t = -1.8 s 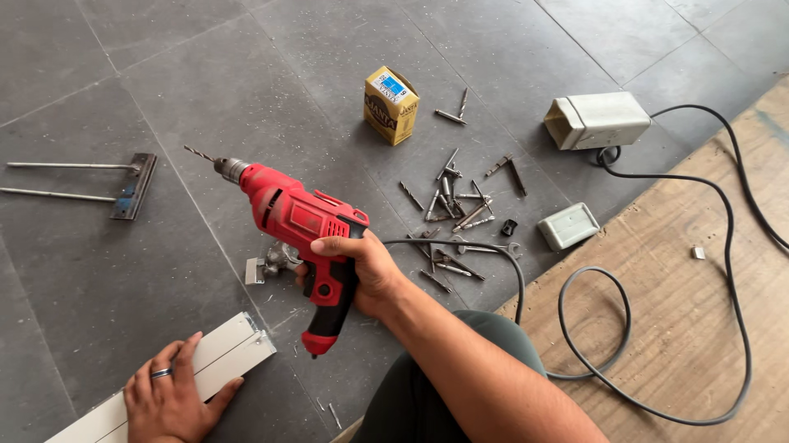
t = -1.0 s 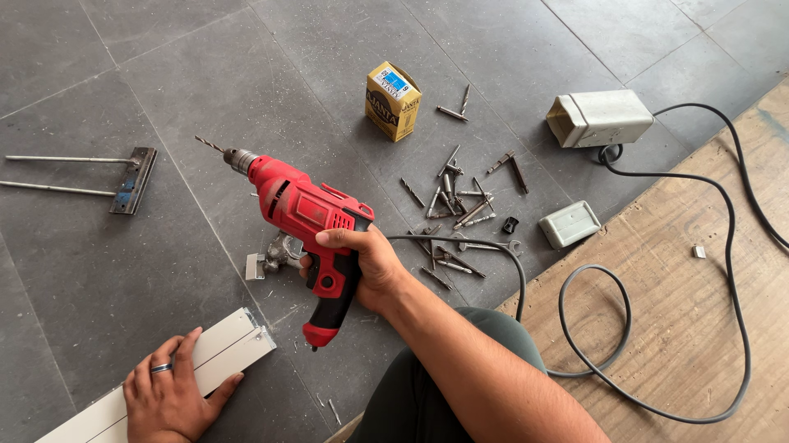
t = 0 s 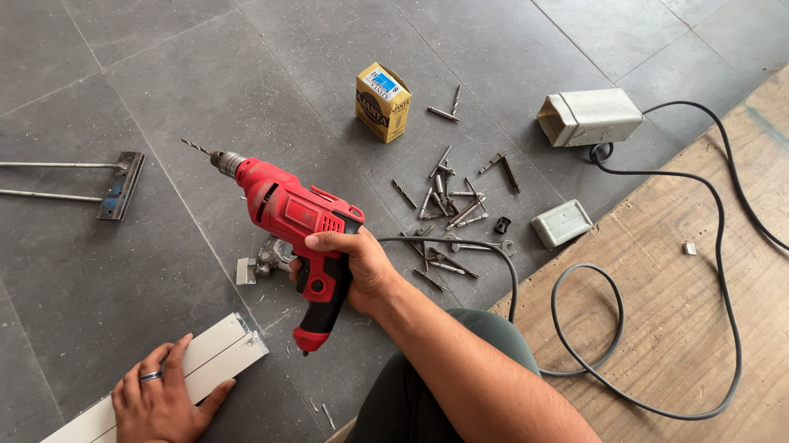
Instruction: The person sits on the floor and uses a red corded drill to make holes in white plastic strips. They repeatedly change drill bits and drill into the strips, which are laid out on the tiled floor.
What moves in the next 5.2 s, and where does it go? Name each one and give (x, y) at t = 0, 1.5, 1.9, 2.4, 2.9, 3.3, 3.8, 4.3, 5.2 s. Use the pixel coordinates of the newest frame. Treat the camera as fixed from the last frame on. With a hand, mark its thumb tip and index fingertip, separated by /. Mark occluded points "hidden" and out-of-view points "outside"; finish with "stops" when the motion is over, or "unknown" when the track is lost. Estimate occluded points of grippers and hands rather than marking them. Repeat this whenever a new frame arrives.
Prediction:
red corded drill: (298, 214) (300, 211) (296, 215) (282, 230) (275, 233) (269, 238) (270, 300) (214, 351) outside
white plastic strip: (154, 369) (140, 383) (103, 394) (125, 403) (126, 400) (133, 398) stops
white plastic strip: (182, 390) (159, 407) (130, 415) (146, 424) (146, 423) stops
twist drill bit: (195, 146) (201, 144) (182, 155) (160, 180) (154, 192) (148, 200) (143, 294) (138, 405) hidden
left hand: (228, 379)/(183, 337) (232, 382)/(182, 332) (195, 396)/(126, 353) (219, 398)/(173, 344) (245, 378)/(232, 341) (238, 378)/(233, 351) (231, 384)/(169, 336) (227, 388)/(175, 341) (234, 393)/(182, 343)
right hand: (311, 241)/(300, 232) (313, 238)/(301, 221) (308, 244)/(298, 228) (296, 256)/(290, 237) (287, 262)/(282, 243) (286, 266)/(283, 250) (289, 334)/(269, 271) (228, 400)/(210, 318) outside/(77, 414)

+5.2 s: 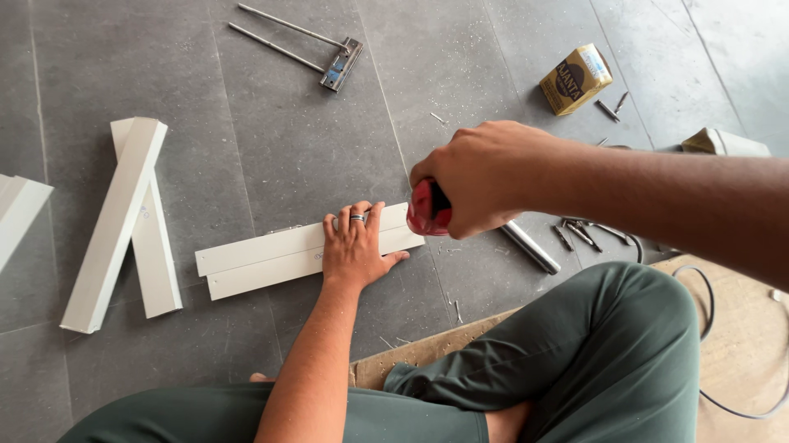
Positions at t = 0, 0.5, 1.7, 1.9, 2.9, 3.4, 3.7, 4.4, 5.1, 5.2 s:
red corded drill: (429, 209) (438, 220) (455, 214) (453, 216) (543, 148) (536, 148) (514, 181) (460, 196) (449, 201) (449, 204)
twist drill bit: hidden hidden hidden hidden (421, 113) (428, 169) (432, 206) (418, 217) hidden hidden
right hand: (471, 223)/(430, 198) (485, 235)/(438, 207) (501, 224)/(437, 200) (503, 221)/(443, 203) (559, 171)/(544, 138) (557, 176)/(536, 122) (542, 208)/(499, 161) (493, 214)/(446, 181) (492, 210)/(436, 193) (490, 212)/(434, 192)

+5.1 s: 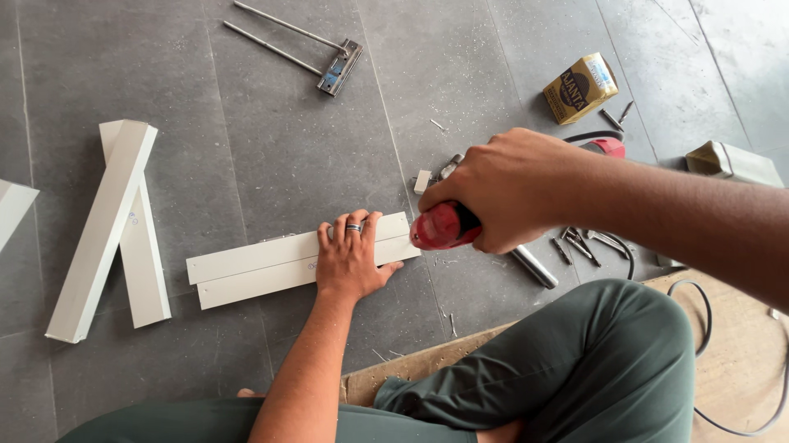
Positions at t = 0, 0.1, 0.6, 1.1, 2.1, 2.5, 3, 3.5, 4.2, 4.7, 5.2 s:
red corded drill: (444, 226) (443, 229) (448, 227) (531, 100) (516, 148) (524, 152) (553, 194) (525, 252) (499, 257) (453, 270) (448, 271)
white plastic strip: (309, 272) (309, 272) (309, 272) (309, 272) (310, 272) (308, 286) (311, 296) stops
twist drill bit: hidden hidden hidden hidden (439, 79) (446, 82) (446, 173) (446, 274) (430, 281) (412, 286) hidden
left hand: (397, 269)/(374, 213) (397, 269)/(373, 214) (397, 270)/(374, 214) (400, 266)/(376, 210) (396, 273)/(381, 235) (390, 283)/(379, 257) (399, 274)/(388, 251) (405, 283)/(390, 257) (403, 283)/(389, 257) (397, 284)/(385, 253) (397, 286)/(386, 252)
right hand: (488, 239)/(431, 216) (486, 240)/(429, 215) (498, 235)/(436, 217) (585, 144)/(529, 71) (540, 160)/(519, 152) (545, 167)/(526, 157) (566, 221)/(545, 173) (545, 288)/(511, 222) (517, 292)/(493, 229) (495, 297)/(442, 246) (502, 288)/(434, 256)

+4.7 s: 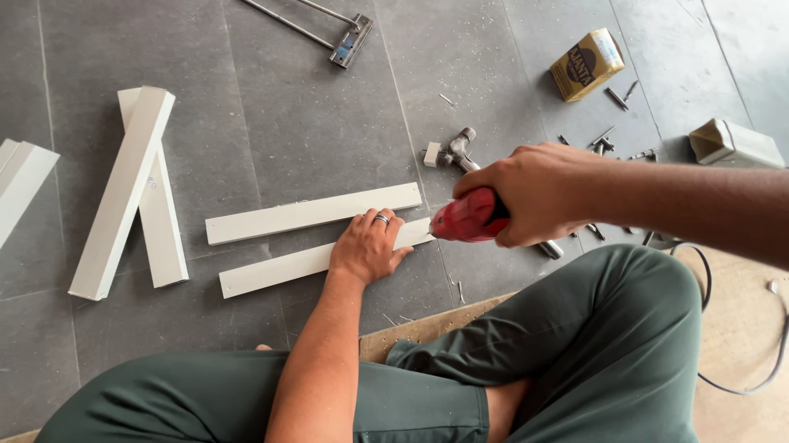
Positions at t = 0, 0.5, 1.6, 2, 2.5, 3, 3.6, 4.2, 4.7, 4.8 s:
red corded drill: (469, 218) (464, 219) (463, 216) (464, 219) (468, 218) (469, 217) (534, 204) (437, 286) (434, 280) (434, 279)
twist drill bit: (429, 234) hidden hidden hidden hidden hidden hidden (359, 203) (349, 184) (347, 183)
left hand: (408, 250)/(396, 220) (408, 252)/(397, 219) (409, 251)/(397, 220) (408, 251)/(396, 221) (408, 251)/(397, 221) (409, 251)/(397, 222) (416, 256)/(402, 220) (393, 203)/(404, 228) (388, 191)/(393, 220) (379, 187)/(386, 219)
right hand: (510, 240)/(457, 196) (516, 231)/(450, 207) (515, 218)/(445, 202) (513, 220)/(448, 206) (521, 216)/(453, 205) (520, 220)/(456, 202) (563, 243)/(525, 176) (463, 329)/(458, 279) (454, 326)/(462, 255) (452, 323)/(459, 252)

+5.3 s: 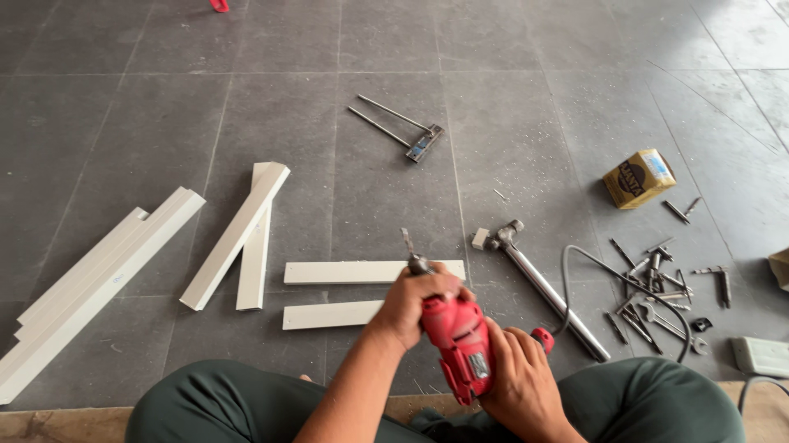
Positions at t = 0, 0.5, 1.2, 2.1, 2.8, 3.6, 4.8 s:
red corded drill: (460, 338) (480, 353) (461, 339) (460, 337) (454, 335) stops
twist drill bit: (408, 241) (463, 246) (410, 237) (398, 238) (393, 233) (385, 230) (384, 227)
left hand: (451, 282)/(443, 291) (507, 270)/(482, 302) (448, 263)/(438, 282) (431, 254)/(426, 265) (385, 231)/(403, 237) (378, 228)/(397, 231) (379, 226)/(400, 225)
right hand: (474, 376)/(491, 319) (473, 380)/(506, 325) (474, 378)/(486, 316) stops

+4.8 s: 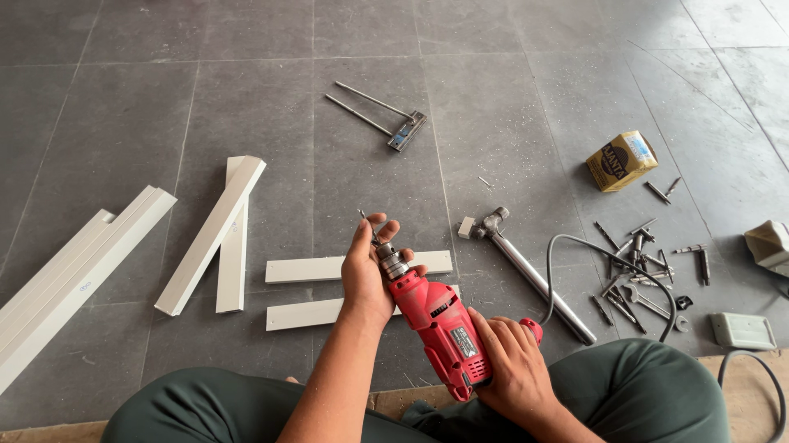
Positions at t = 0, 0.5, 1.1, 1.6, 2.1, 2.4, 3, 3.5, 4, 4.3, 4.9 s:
red corded drill: (443, 330) (466, 312) (644, 247) (584, 251) (617, 246) (625, 242) (579, 238) (582, 237) (589, 237) (605, 243) (598, 244)
twist drill bit: (366, 221) (310, 193) (464, 235) (561, 261) (561, 261) (561, 261) (561, 261) (561, 261) (561, 261) (561, 261) hidden
dark metal drill bit: (607, 236) (607, 236) (607, 236) (609, 235) (596, 241) (587, 245) (556, 260) (556, 249) (554, 246) hidden hidden
left hand: (360, 221)/(382, 220) (322, 192)/(341, 199) (598, 232)/(594, 229) (624, 228)/(627, 219) (585, 193)/(587, 196) (566, 200)/(563, 195) (596, 240)/(592, 229) (594, 229)/(598, 223) (590, 239)/(583, 228) (535, 236)/(530, 234) (603, 246)/(595, 243)
right hand: (467, 365)/(472, 306) (487, 355)/(508, 294) (614, 293)/(671, 260) (584, 284)/(607, 268) (601, 278)/(639, 259) (601, 276)/(642, 254) (559, 293)/(583, 252) (560, 292)/(586, 250) (568, 292)/(591, 251) (591, 296)/(618, 252) (586, 288)/(620, 253)

